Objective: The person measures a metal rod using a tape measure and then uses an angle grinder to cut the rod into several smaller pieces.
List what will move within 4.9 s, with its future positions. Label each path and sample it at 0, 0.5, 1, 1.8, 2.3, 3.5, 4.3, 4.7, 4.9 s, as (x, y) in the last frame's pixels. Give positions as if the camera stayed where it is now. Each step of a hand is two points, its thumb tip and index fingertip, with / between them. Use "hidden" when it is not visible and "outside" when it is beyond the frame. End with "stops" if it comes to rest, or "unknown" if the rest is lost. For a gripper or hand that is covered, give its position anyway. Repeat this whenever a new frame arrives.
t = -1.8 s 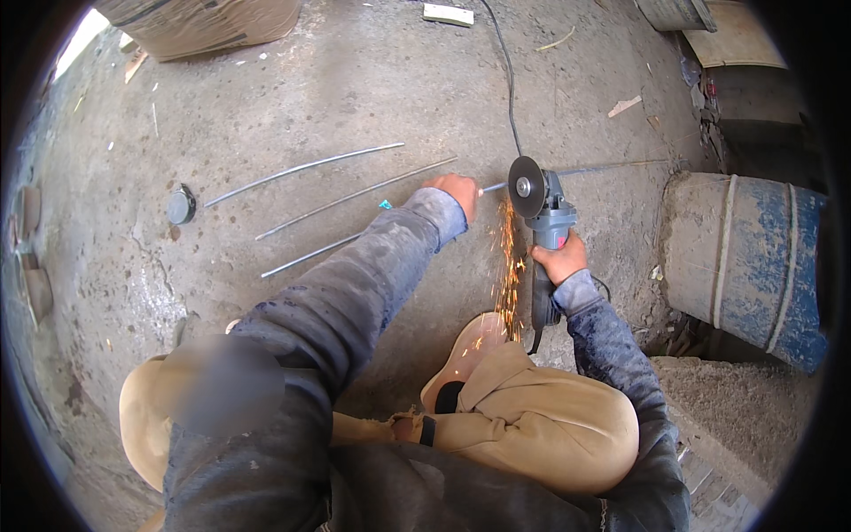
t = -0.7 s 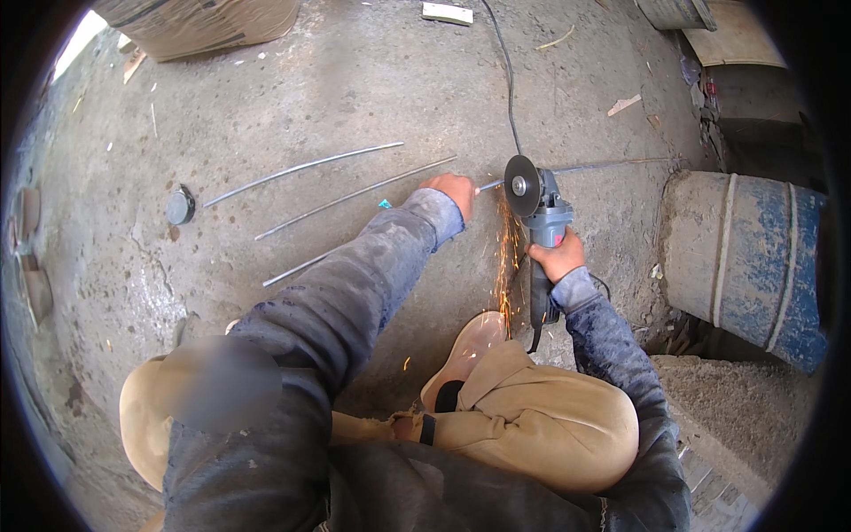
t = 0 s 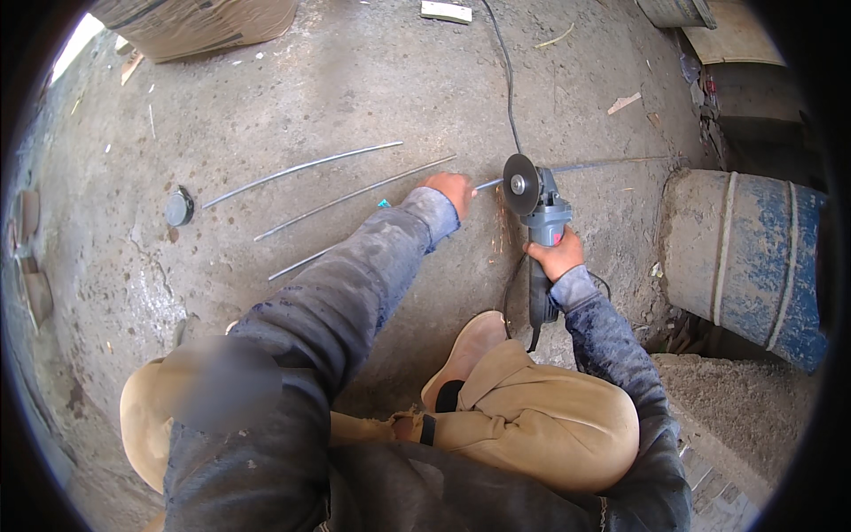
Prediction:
angle grinder: (545, 219) (543, 218) (568, 217) (622, 252) (615, 237) (591, 210) (584, 213) stops
long metal rod: (489, 184) (488, 186) (593, 165) (610, 163) (554, 158) (430, 169) (430, 171) (427, 170) (423, 169)
short metal rod piece: hidden hidden (376, 187) (472, 165) (422, 165) (329, 190) stops
left hand: (472, 194)/(462, 192) (469, 194)/(461, 184) (458, 171)/(449, 162) (519, 178)/(515, 159) (449, 170)/(447, 168) (376, 189)/(376, 182) (376, 184)/(380, 167) stops
right hand: (529, 245)/(546, 232) (528, 245)/(545, 230) (551, 236)/(562, 229) (605, 252)/(610, 256) (597, 241)/(603, 241) (575, 225)/(586, 220) (567, 230)/(578, 222) stops

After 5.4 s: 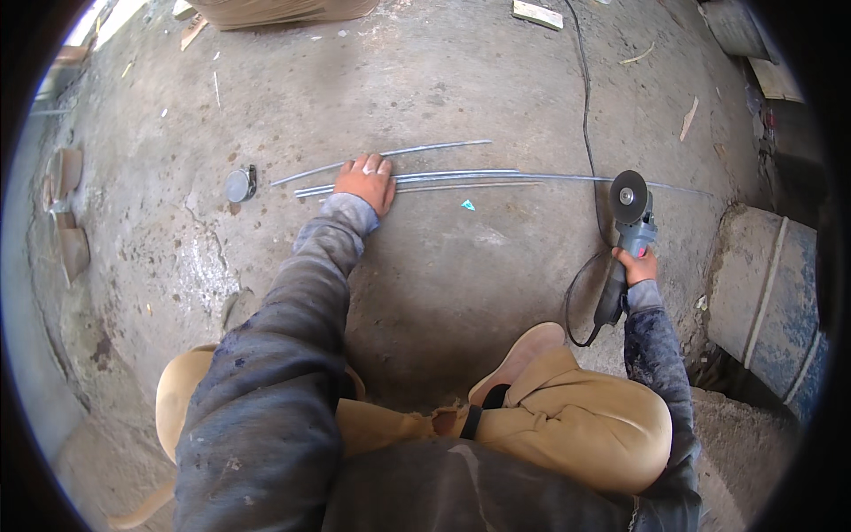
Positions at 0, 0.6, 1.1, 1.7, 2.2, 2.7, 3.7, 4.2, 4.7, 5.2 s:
angle grinder: (634, 234) (615, 220) (583, 213) (562, 206) (560, 203) (561, 203) (606, 224) (630, 240) stops
long metal rod: (525, 176) (500, 173) (521, 176) (510, 176) (507, 176) (506, 176) (527, 176) (542, 171) (568, 194) (573, 201)
left hand: (396, 181)/(391, 163) (466, 178)/(464, 160) (490, 183)/(490, 170) (485, 179)/(489, 174) (484, 180)/(490, 174) (486, 181)/(490, 175) (476, 182)/(481, 174) (485, 173)/(483, 163) (559, 197)/(549, 195) (566, 204)/(557, 202)
right hand: (618, 249)/(627, 242) (597, 240)/(603, 233) (563, 234)/(576, 225) (548, 231)/(565, 221) (544, 229)/(563, 218) (545, 229)/(561, 218) (586, 242)/(599, 238) (608, 257)/(619, 250) (617, 267)/(633, 254) (612, 267)/(628, 253)

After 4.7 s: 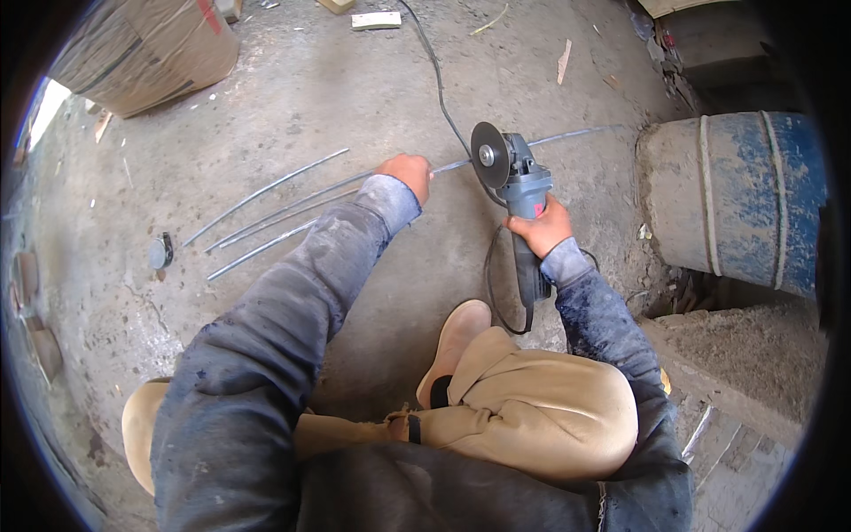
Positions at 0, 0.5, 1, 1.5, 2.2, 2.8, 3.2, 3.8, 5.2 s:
long metal rod: (436, 170) (444, 176) (446, 176) (446, 179) (444, 186) stops
left hand: (427, 176)/(419, 178) (437, 181)/(430, 182) (440, 180)/(431, 183) (441, 184)/(432, 187) (436, 191)/(432, 192) stops

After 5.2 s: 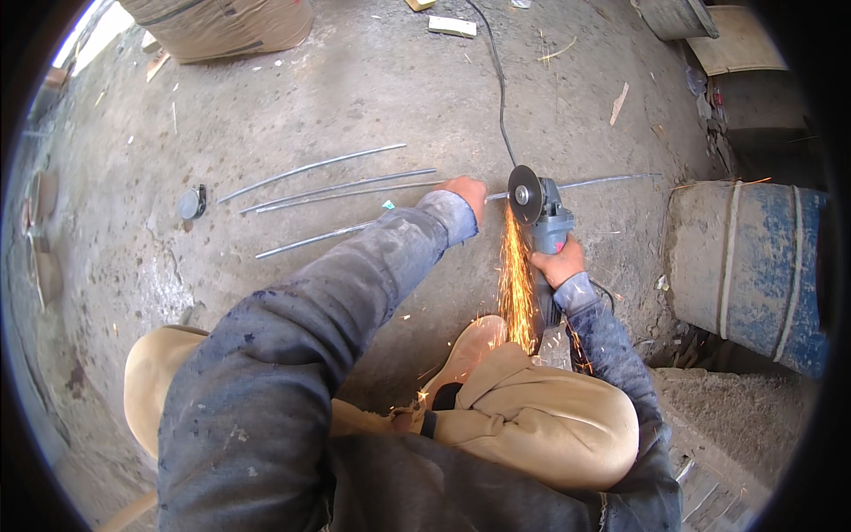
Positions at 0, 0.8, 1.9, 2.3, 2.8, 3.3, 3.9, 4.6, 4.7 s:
angle grinder: (549, 227) (561, 224) (554, 239) stops
long metal rod: (484, 199) (485, 204) (490, 205) (494, 208) (489, 211) (494, 219) (489, 212) (495, 205) (495, 205)
left hand: (478, 205)/(472, 205) (477, 207)/(469, 209) (490, 210)/(479, 210) (493, 211)/(486, 210) (490, 217)/(484, 214) (496, 225)/(494, 221) (491, 217)/(486, 213) (494, 205)/(484, 208) (496, 205)/(485, 210)

